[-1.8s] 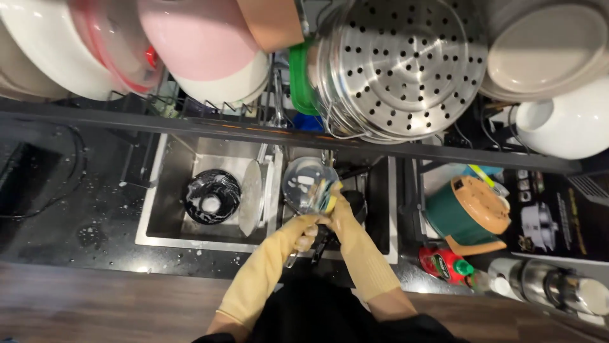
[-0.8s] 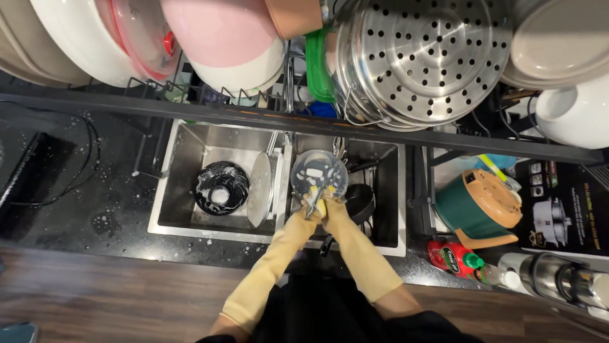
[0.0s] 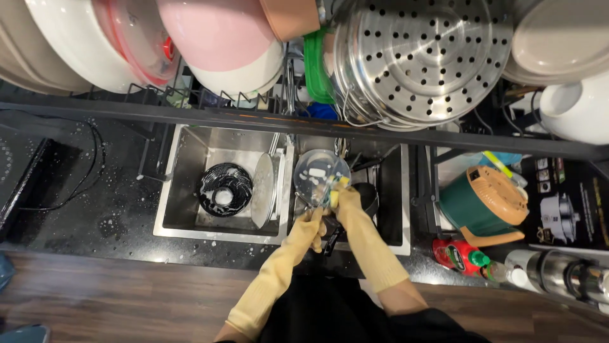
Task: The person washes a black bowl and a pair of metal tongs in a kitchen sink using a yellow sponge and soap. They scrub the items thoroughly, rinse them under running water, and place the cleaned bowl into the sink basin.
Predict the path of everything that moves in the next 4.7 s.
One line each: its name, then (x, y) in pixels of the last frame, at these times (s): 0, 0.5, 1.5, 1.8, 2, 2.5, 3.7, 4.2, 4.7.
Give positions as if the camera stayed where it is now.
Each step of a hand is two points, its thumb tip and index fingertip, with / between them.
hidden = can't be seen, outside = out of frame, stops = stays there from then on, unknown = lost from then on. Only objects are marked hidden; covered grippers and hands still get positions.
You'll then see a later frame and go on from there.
yellow and green sponge: (336, 192) (323, 205) (333, 201) (325, 201) (326, 203) (327, 208) (314, 237) (329, 202) (325, 196)
metal wire rack: (324, 193) (336, 182) (340, 182) (333, 179) (328, 182) (325, 180) (318, 192) (320, 202) (316, 202)
left hand: (321, 213)/(325, 221) (312, 216)/(306, 218) (322, 222)/(320, 215) (321, 207)/(311, 201) (322, 210)/(311, 206) (314, 232)/(317, 211) (300, 244)/(304, 235) (295, 247)/(303, 236) (309, 235)/(307, 234)
right hand: (332, 186)/(338, 192) (319, 201)/(325, 202) (326, 195)/(333, 199) (321, 200)/(326, 206) (334, 196)/(322, 205) (327, 194)/(335, 194) (311, 221)/(306, 228) (324, 209)/(328, 197) (319, 186)/(323, 192)

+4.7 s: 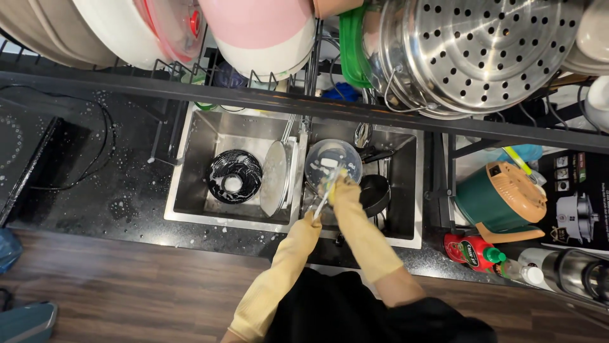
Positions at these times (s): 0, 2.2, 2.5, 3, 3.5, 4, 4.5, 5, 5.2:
yellow and green sponge: (334, 186) (359, 183) (343, 191) (342, 183) (348, 189) (344, 186) (331, 189) (349, 168) (353, 173)
metal wire rack: (326, 191) (327, 192) (332, 198) (333, 198) (334, 202) (334, 198) (323, 196) stops
left hand: (318, 223)/(316, 223) (319, 222)/(315, 225) (321, 219)/(317, 223) (320, 221)/(316, 224) (318, 226)/(314, 229) (324, 225)/(316, 230) (316, 217)/(310, 220) (306, 225)/(306, 215) (303, 221)/(303, 208)
right hand: (329, 175)/(333, 182) (367, 170)/(356, 176) (349, 178)/(350, 185) (337, 200)/(349, 182) (349, 208)/(356, 185) (349, 209)/(353, 183) (340, 187)/(342, 178) (349, 156)/(356, 163) (359, 157)/(358, 162)

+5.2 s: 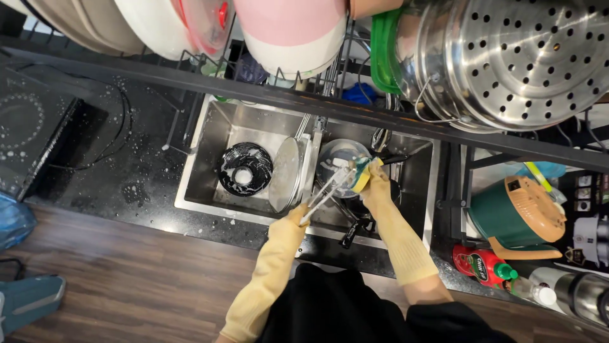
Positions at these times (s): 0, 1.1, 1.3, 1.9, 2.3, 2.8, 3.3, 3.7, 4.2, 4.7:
yellow and green sponge: (361, 175) (351, 187) (335, 200) (327, 209) (339, 197) (341, 196) (343, 196) (355, 188) (326, 203) (346, 205)
metal wire rack: (325, 194) (345, 188) (340, 184) (337, 182) (338, 181) (354, 179) (348, 185) (345, 199) (321, 206) (334, 211)
left hand: (307, 221)/(308, 208) (329, 223)/(320, 213) (324, 220)/(314, 217) (325, 208)/(319, 210) (322, 209)/(320, 211) (326, 208)/(329, 210) (330, 216)/(335, 215) (340, 221)/(342, 216) (328, 225)/(322, 218) (332, 231)/(336, 222)
right hand: (368, 160)/(366, 165) (350, 195)/(356, 182) (330, 190)/(337, 191) (323, 189)/(331, 196) (334, 175)/(337, 186) (347, 189)/(333, 185) (345, 186)/(344, 194) (354, 179)/(350, 176) (335, 188)/(321, 195) (352, 187)/(341, 196)

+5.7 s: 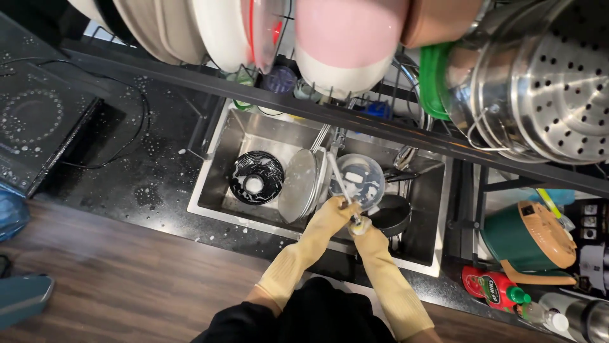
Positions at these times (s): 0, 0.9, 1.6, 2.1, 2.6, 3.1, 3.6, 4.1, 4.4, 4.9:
yellow and green sponge: (360, 224) (365, 212) (389, 234) (380, 233) (385, 228) (398, 230) (386, 209) (370, 191) (365, 188) (361, 179)
metal wire rack: (341, 183) (268, 168) (288, 178) (276, 185) stops
metal wire rack with legs: hidden hidden hidden (341, 218) (332, 208) (336, 187) (345, 220) (357, 203) (347, 197) (338, 192)
left hand: (361, 206)/(351, 207) (271, 183)/(263, 183) (302, 196)/(298, 189) (344, 213)/(335, 214) (335, 218)/(331, 216) (349, 198)/(338, 196) (361, 197)/(364, 199) (356, 216)/(357, 208) (346, 213)/(341, 213) (335, 209)/(335, 210)
right hand: (351, 220)/(365, 227) (354, 211)/(370, 215) (384, 220)/(388, 227) (368, 230)/(374, 234) (389, 219)/(378, 226) (381, 227)/(395, 222) (379, 203)/(387, 204) (352, 191)/(371, 192) (342, 192)/(367, 191) (343, 184)/(363, 182)

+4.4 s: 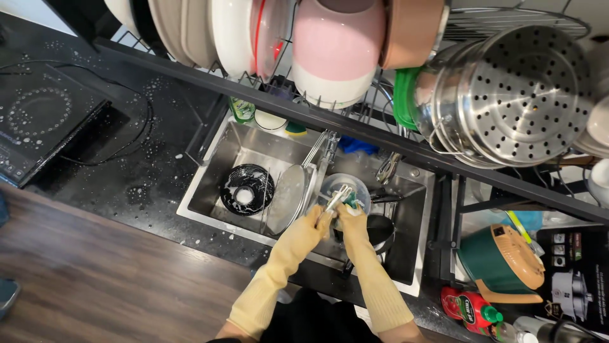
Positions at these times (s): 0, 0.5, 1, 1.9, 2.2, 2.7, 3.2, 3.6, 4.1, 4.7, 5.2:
yellow and green sponge: (351, 201) (347, 191) (339, 206) (349, 199) (340, 205) (343, 197) (338, 207) (350, 217) (344, 218) (343, 218) (339, 219)
metal wire rack with legs: (333, 204) (325, 201) (334, 200) (344, 211) (334, 213) (332, 216) (333, 214) (333, 216) (342, 219) (342, 226) (342, 224)
left hand: (331, 218)/(326, 219) (321, 217)/(321, 218) (334, 215)/(331, 218) (338, 227)/(336, 239) (333, 225)/(331, 235) (328, 230)/(322, 237) (326, 230)/(324, 235) (327, 231)/(323, 235) (336, 240)/(328, 246) (330, 246)/(324, 242) (327, 246)/(323, 243)
right hand: (329, 203)/(353, 205) (330, 194)/(350, 195) (360, 198)/(344, 198) (351, 194)/(354, 200) (339, 197)/(340, 207) (339, 194)/(341, 198) (335, 202)/(337, 209) (359, 201)/(361, 208) (345, 210)/(347, 215) (352, 209)/(349, 209) (341, 224)/(343, 221)

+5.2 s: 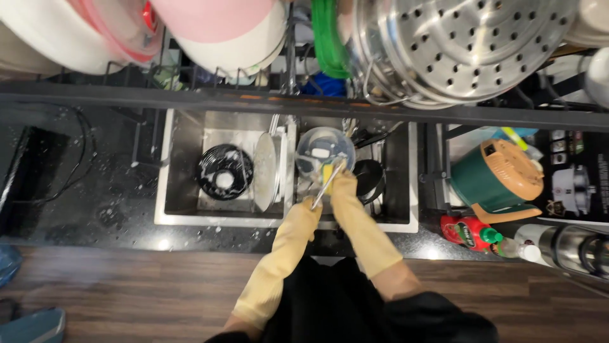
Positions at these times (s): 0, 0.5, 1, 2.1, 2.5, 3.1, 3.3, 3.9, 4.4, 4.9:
yellow and green sponge: (330, 173) (335, 170) (334, 170) (317, 185) (337, 177) (353, 173) (331, 185) (320, 187) (334, 159) (328, 151)
metal wire rack with legs: (327, 185) (333, 182) (333, 171) (339, 160) (340, 170) (323, 166) (330, 170) (323, 160) (325, 183) (311, 189)
left hand: (318, 211)/(313, 209) (328, 214)/(320, 210) (315, 207)/(312, 204) (316, 197)/(307, 203) (320, 214)/(310, 214) (315, 197)/(323, 211) (315, 203)/(317, 210) (313, 203)/(312, 204) (315, 214)/(308, 219) (304, 223)/(295, 227)
right hand: (332, 177)/(334, 174) (336, 176)/(342, 172) (339, 169)/(341, 166) (323, 174)/(326, 182) (343, 168)/(341, 176) (341, 168)/(352, 167) (341, 174)/(329, 177) (316, 178)/(318, 182) (336, 154)/(335, 159) (334, 149)/(333, 147)

